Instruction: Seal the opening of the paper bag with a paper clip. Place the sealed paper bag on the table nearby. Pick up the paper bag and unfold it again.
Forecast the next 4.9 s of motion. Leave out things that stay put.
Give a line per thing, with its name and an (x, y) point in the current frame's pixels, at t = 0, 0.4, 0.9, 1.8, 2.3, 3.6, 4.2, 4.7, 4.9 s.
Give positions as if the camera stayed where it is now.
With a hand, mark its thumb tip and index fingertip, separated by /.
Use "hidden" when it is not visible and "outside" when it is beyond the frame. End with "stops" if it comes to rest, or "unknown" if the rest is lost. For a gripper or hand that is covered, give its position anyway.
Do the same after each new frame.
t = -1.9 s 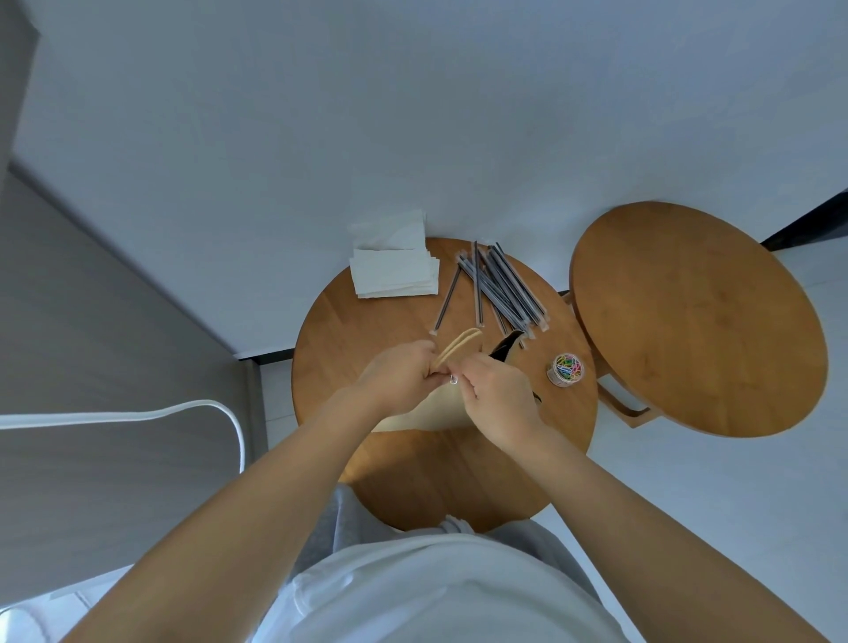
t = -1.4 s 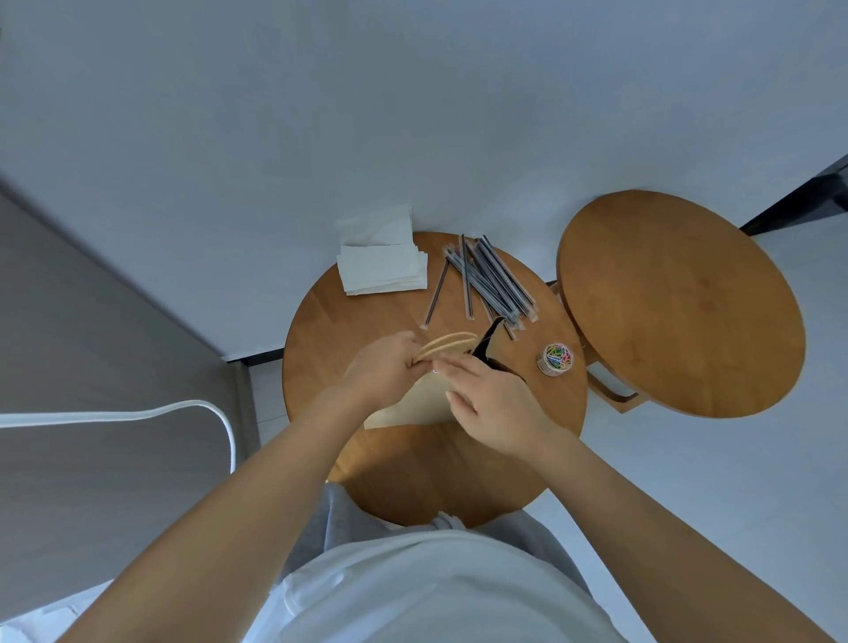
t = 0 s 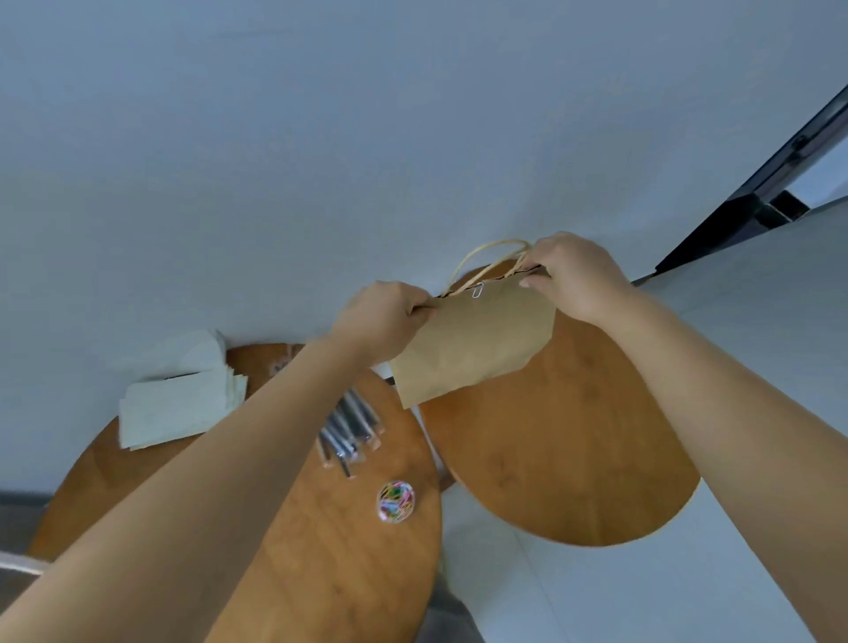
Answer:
brown paper bag with handles: (473, 338) (528, 281) (521, 253) (525, 256) (518, 260) stops
white paper clip: (478, 290) (552, 231) (544, 191) (551, 206) (490, 264) hidden hidden hidden hidden
left hand: (424, 304)/(426, 311) (509, 243)/(511, 252) (500, 209)/(503, 222) (459, 243)/(448, 224) (232, 366)/(238, 344) unknown
right hand: (522, 272)/(526, 270) (575, 227)/(574, 225) (562, 197)/(561, 199) (557, 217)/(589, 191) (304, 337)/(322, 335) unknown

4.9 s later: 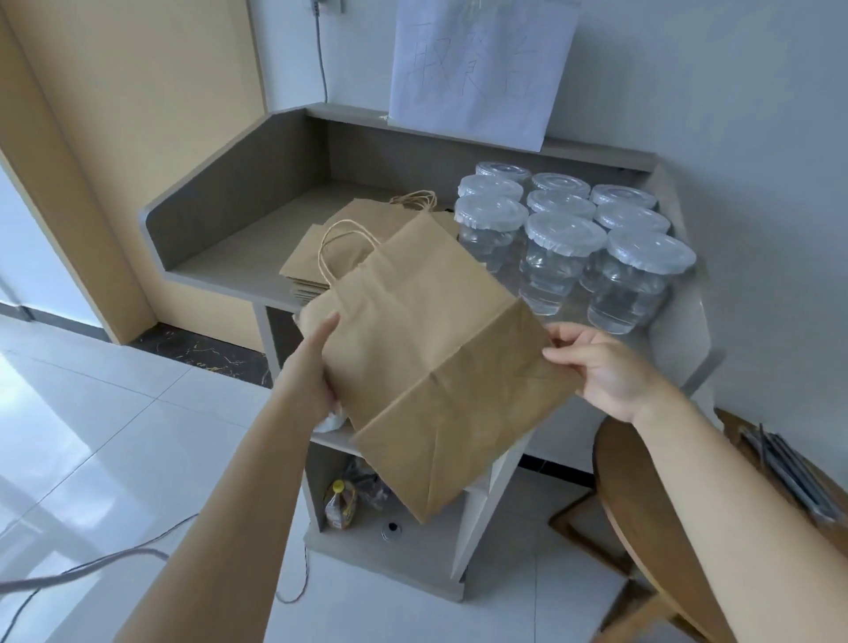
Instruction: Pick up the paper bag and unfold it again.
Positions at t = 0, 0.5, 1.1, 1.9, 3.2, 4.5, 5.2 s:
brown paper bag with handles: (431, 358) (669, 500) outside outside (781, 563) (768, 527) (764, 505)
left hand: (343, 317)/(348, 335) (573, 467)/(585, 454) outside (809, 508)/(833, 524) (719, 452)/(737, 454) (756, 447)/(746, 416) (720, 295)/(732, 286)
right hand: (539, 351)/(521, 341) (773, 402)/(752, 425) outside outside outside (845, 471)/(846, 472) (729, 265)/(732, 248)

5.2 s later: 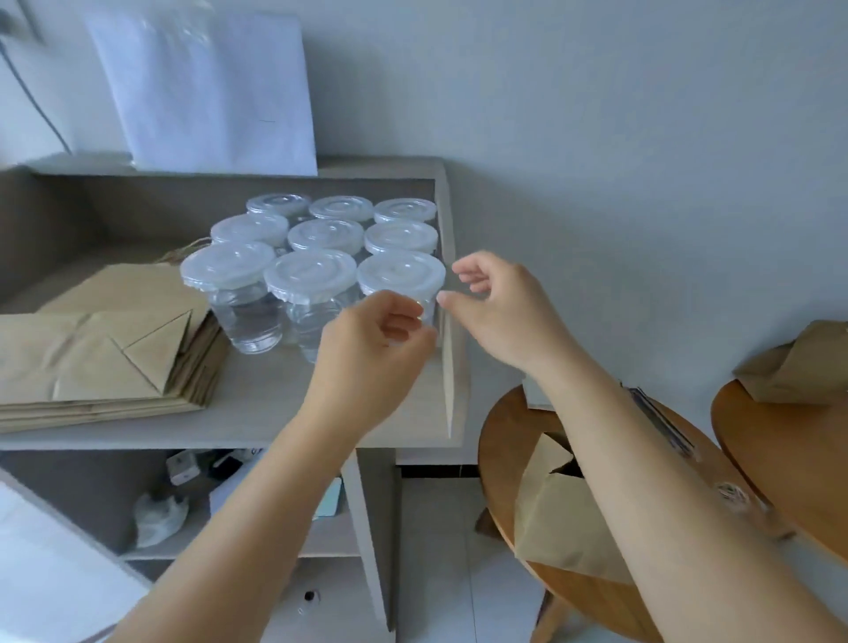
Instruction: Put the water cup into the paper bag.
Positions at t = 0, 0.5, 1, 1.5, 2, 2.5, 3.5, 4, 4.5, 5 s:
brown paper bag with handles: (570, 514) (570, 514) (570, 514) (570, 514) (605, 498) (593, 501) (575, 513) (586, 529) (580, 547) (571, 528)
clear lidded water cup: (403, 289) (397, 302) (400, 290) (554, 317) (664, 384) (683, 405) (623, 468) (593, 504) (586, 514) (603, 514)
left hand: (426, 328)/(429, 318) (427, 333)/(381, 297) (421, 331)/(377, 287) (573, 368)/(544, 295) (581, 407)/(578, 426) (622, 499)/(582, 440) (582, 511)/(560, 435) (580, 520)/(560, 435) (601, 519)/(564, 433) (583, 404)/(579, 400)
right hand: (437, 289)/(448, 265) (356, 308)/(394, 266) (341, 286)/(382, 223) (511, 314)/(541, 226) (647, 390)/(682, 319) (673, 419)/(693, 355) (606, 486)/(628, 429) (605, 524)/(601, 471) (586, 542)/(593, 481) (651, 421)/(655, 434)

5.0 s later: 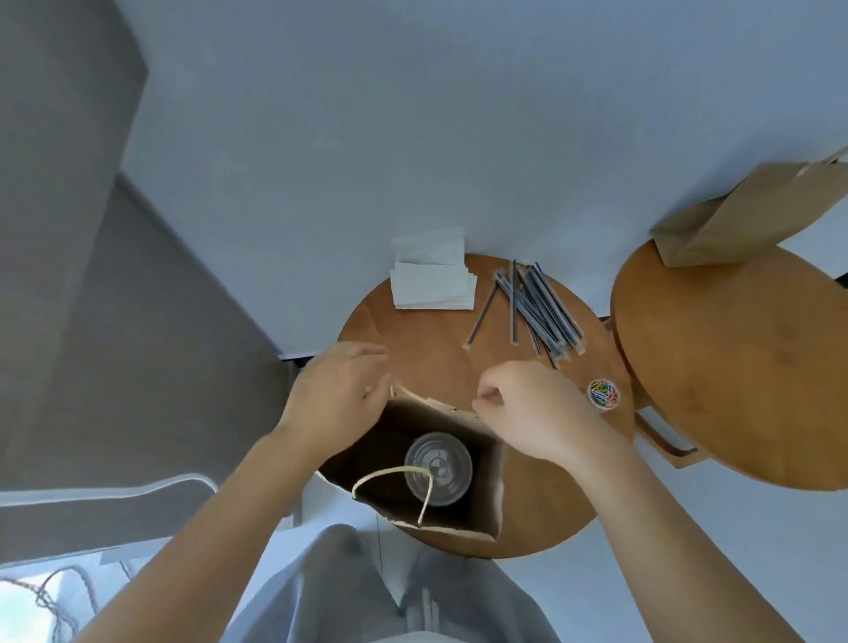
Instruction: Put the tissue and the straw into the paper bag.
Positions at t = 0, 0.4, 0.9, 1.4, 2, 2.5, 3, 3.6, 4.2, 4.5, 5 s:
brown paper bag with handles: (417, 464) (416, 473) (416, 473) (416, 473) (416, 473) (416, 473) (416, 473) (436, 447) (437, 446) (435, 450) (433, 458)
white tissue: (432, 285) (432, 285) (430, 278) (438, 293) (457, 297) (491, 282) (503, 347) (521, 450) (398, 436) (361, 483) (361, 483)
wrapped black straw: (482, 313) (482, 313) (482, 313) (489, 316) (459, 309) (477, 305) (472, 362) (505, 443) (410, 425) hidden hidden
left hand: (385, 371)/(390, 356) (397, 302)/(399, 296) (410, 283)/(405, 294) (430, 279)/(436, 277) (448, 285)/(458, 287) (490, 282)/(511, 260) (486, 353)/(504, 304) (393, 459)/(400, 434) (365, 519)/(367, 387) (361, 494)/(363, 389) (340, 460)/(333, 382)
right hand: (474, 394)/(480, 409) (444, 307)/(443, 307) (446, 299)/(445, 308) (471, 321)/(471, 325) (446, 322)/(448, 326) (500, 300)/(484, 311) (493, 334)/(501, 301) (495, 442)/(520, 438) (382, 433)/(407, 409) (376, 440)/(378, 428) (512, 498)/(530, 459)

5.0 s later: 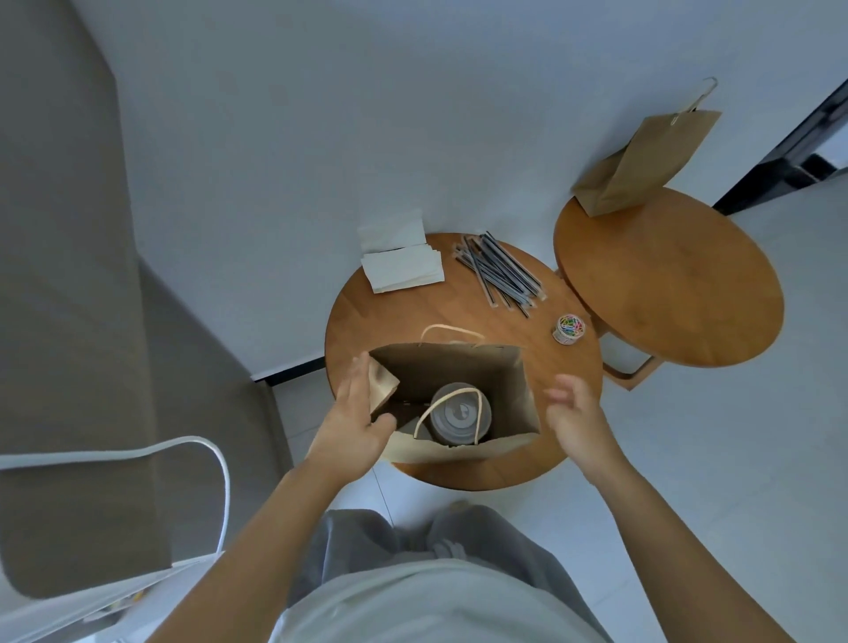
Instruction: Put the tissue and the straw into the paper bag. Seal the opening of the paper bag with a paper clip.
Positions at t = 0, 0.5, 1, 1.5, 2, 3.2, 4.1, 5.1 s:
brown paper bag with handles: (453, 408) (444, 408) (444, 417) (476, 387) (463, 373) (463, 373) (477, 389) (477, 389)
white paper clip: hidden hidden hidden hidden hidden (580, 303) (520, 386) (489, 349)
left hand: (391, 412)/(368, 345) (414, 410)/(392, 304) (416, 382)/(402, 392) (471, 341)/(453, 338) (596, 286)/(591, 296) (581, 315)/(580, 321) (495, 387)/(464, 283) (478, 350)/(473, 363)
right hand: (542, 404)/(545, 373) (501, 403)/(515, 412) (503, 388)/(523, 394) (535, 352)/(536, 352) (589, 314)/(590, 317) (576, 307)/(576, 307) (515, 386)/(515, 397) (492, 336)/(472, 344)

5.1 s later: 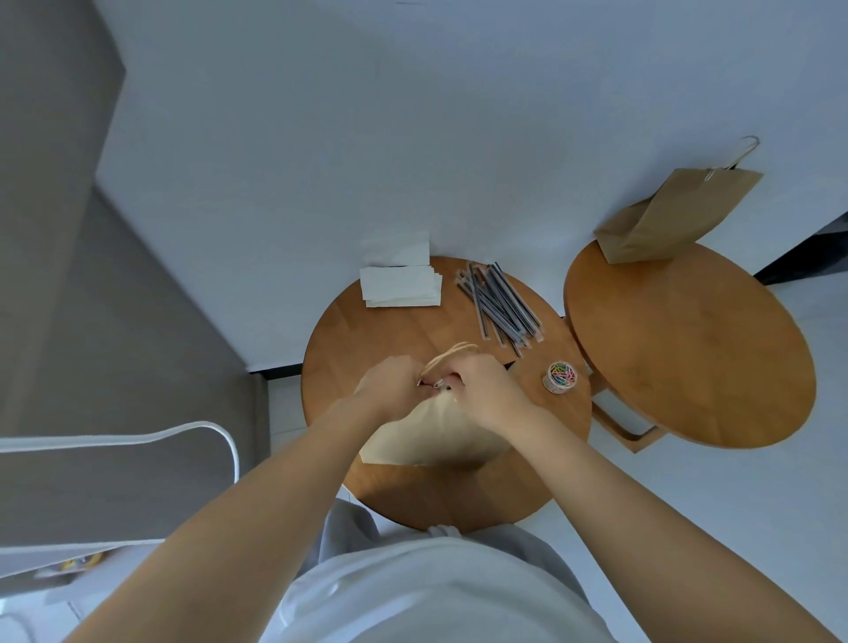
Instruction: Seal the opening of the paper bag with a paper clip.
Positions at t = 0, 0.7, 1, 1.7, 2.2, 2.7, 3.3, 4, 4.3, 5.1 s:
brown paper bag with handles: (435, 424) (435, 424) (435, 425) (439, 425) (453, 409) (586, 334) (702, 262) (687, 269) (681, 278) (655, 277)
white paper clip: (441, 386) (435, 381) (434, 385) (442, 386) (454, 365) (593, 282) (705, 227) (690, 250) (678, 259) (662, 258)
left hand: (435, 384)/(421, 397) (428, 380)/(418, 393) (423, 383)/(415, 396) (432, 381)/(427, 391) (446, 365)/(439, 367) (588, 280)/(586, 281) (717, 217)/(711, 222) (691, 246)/(685, 242) (660, 276)/(616, 242) (625, 305)/(616, 310)
right hand: (446, 373)/(425, 376) (446, 370)/(453, 381) (438, 375)/(449, 384) (491, 417)/(506, 367) (515, 380)/(538, 383) (671, 296)/(704, 306) (777, 223)/(777, 224) (719, 254)/(740, 226) (707, 286)/(746, 274) (634, 310)/(640, 295)

